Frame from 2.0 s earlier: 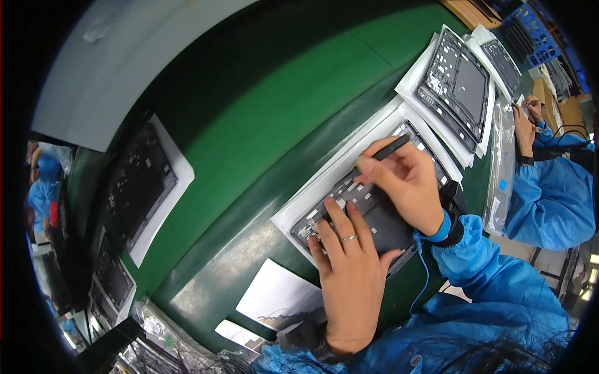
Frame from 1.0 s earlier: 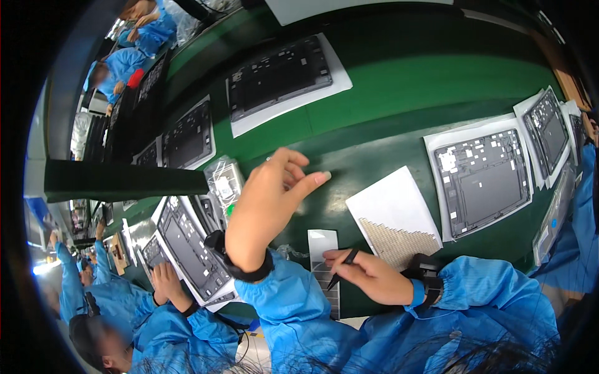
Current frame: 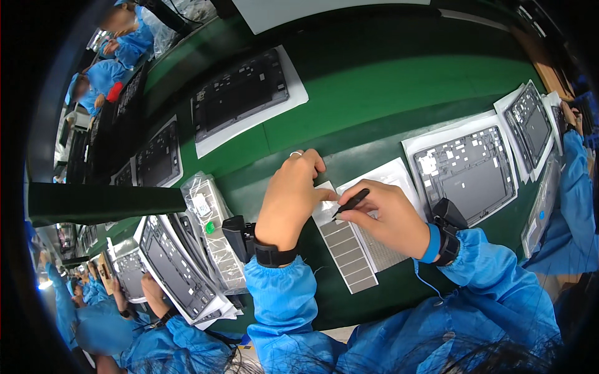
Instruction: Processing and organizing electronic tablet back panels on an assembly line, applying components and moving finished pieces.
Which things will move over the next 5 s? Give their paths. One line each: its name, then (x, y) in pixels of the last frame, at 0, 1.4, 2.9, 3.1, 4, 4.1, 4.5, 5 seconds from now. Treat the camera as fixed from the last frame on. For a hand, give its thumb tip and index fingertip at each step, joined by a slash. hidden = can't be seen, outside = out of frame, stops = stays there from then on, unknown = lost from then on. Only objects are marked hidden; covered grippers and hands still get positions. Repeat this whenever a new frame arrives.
black tweezers: (351, 203) (515, 157) (511, 158) (511, 159) (512, 160) (513, 159) (523, 164) (504, 153)
tablet back panel on white sheet: (465, 176) (465, 176) (465, 176) (465, 176) (462, 173) (460, 174) (448, 161) (321, 77)
narrow strip of gray adhesive pads: (344, 241) (337, 263) stops
left hand: (329, 198)/(317, 172) (474, 198)/(476, 168) (490, 204)/(493, 168) (492, 200)/(496, 164) (412, 135)/(403, 134) (406, 139)/(397, 139) (373, 114)/(367, 116) (260, 64)/(258, 65)
right hand: (346, 216)/(345, 203) (510, 155)/(512, 153) (505, 158)/(509, 154) (505, 158)/(509, 155) (508, 157)/(510, 154) (509, 157)/(510, 153) (523, 161)/(522, 157) (502, 152)/(501, 147)

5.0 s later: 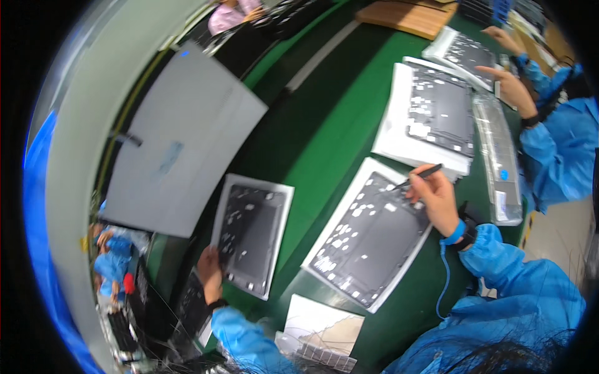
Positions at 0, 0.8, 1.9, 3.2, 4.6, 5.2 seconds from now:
black tweezers: (417, 177) (337, 303) (361, 212) (326, 286) (362, 204) (367, 199)
tablet back panel on white sheet: (251, 237) (233, 267) stops
left hand: (213, 248)/(214, 245) (310, 317)/(291, 312) (343, 298)/(319, 282) (321, 319)/(310, 310) (330, 305)/(320, 291) (380, 263)/(352, 238)
right hand: (414, 179)/(413, 173) (336, 311)/(335, 302) (349, 228)/(350, 220) (323, 296)/(323, 289) (351, 219)/(349, 211) (358, 208)/(358, 202)

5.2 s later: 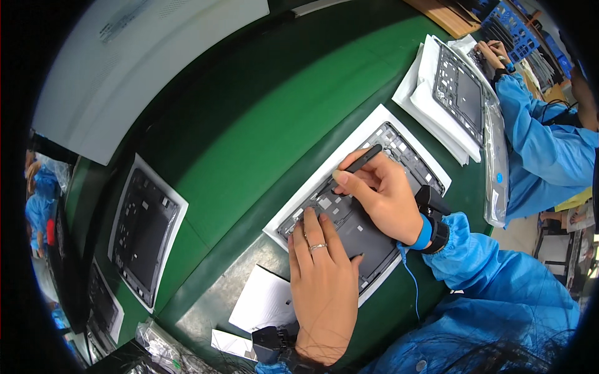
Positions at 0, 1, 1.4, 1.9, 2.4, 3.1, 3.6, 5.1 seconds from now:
black tweezers: (357, 165) (355, 163) (371, 144) (271, 299) (239, 312) (281, 282) (436, 133) (440, 127)
narrow strip of gray adhesive pads: (239, 346) (239, 346) (239, 346) (271, 338) (282, 341) (279, 324) hidden hidden
left hand: (355, 259)/(322, 220) (367, 247)/(331, 208) (365, 235)/(326, 202) (245, 320)/(192, 264) (228, 302)/(190, 248) (246, 308)/(195, 238) (363, 261)/(341, 198) (425, 188)/(402, 140)
right hand: (341, 176)/(341, 167) (339, 174)/(342, 165) (352, 154)/(350, 143) (269, 318)/(264, 305) (248, 323)/(241, 315) (283, 296)/(270, 290) (427, 135)/(429, 130) (428, 128)/(432, 120)

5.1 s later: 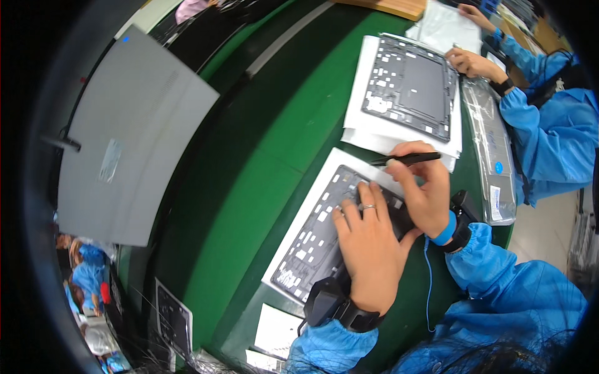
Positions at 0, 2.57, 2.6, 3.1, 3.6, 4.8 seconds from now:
black tweezers: (408, 159) hidden hidden (430, 95) (411, 304) (391, 307)
stack of tablet back panels with white sheets: (410, 89) (378, 140) (366, 151) (365, 203) (373, 191) (373, 191)
left hand: (412, 228)/(370, 186) (356, 172)/(358, 173) (341, 189)/(349, 187) (298, 286)/(281, 259) (326, 324)/(310, 306) (346, 325)/(331, 305)
right hand: (392, 166)/(395, 154) (366, 86)/(386, 88) (358, 86)/(383, 93) (416, 102)/(423, 111) (399, 314)/(389, 308) (379, 321)/(374, 307)

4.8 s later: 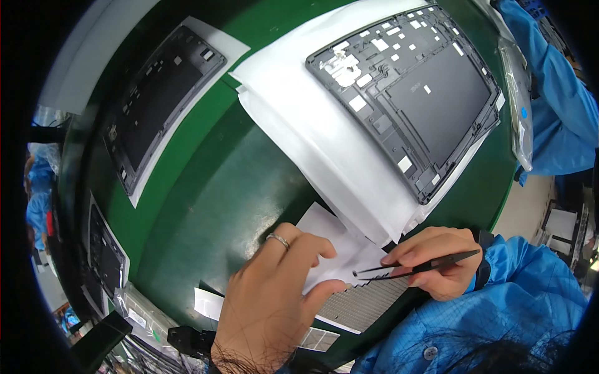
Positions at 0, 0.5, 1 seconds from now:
black tweezers: (419, 266) (442, 234) (476, 231)
left hand: (338, 291)/(320, 258) (393, 284)/(409, 242) (369, 256)/(375, 232)
right hand: (396, 288)/(394, 265) (454, 225)/(428, 220) (459, 240)/(458, 213)

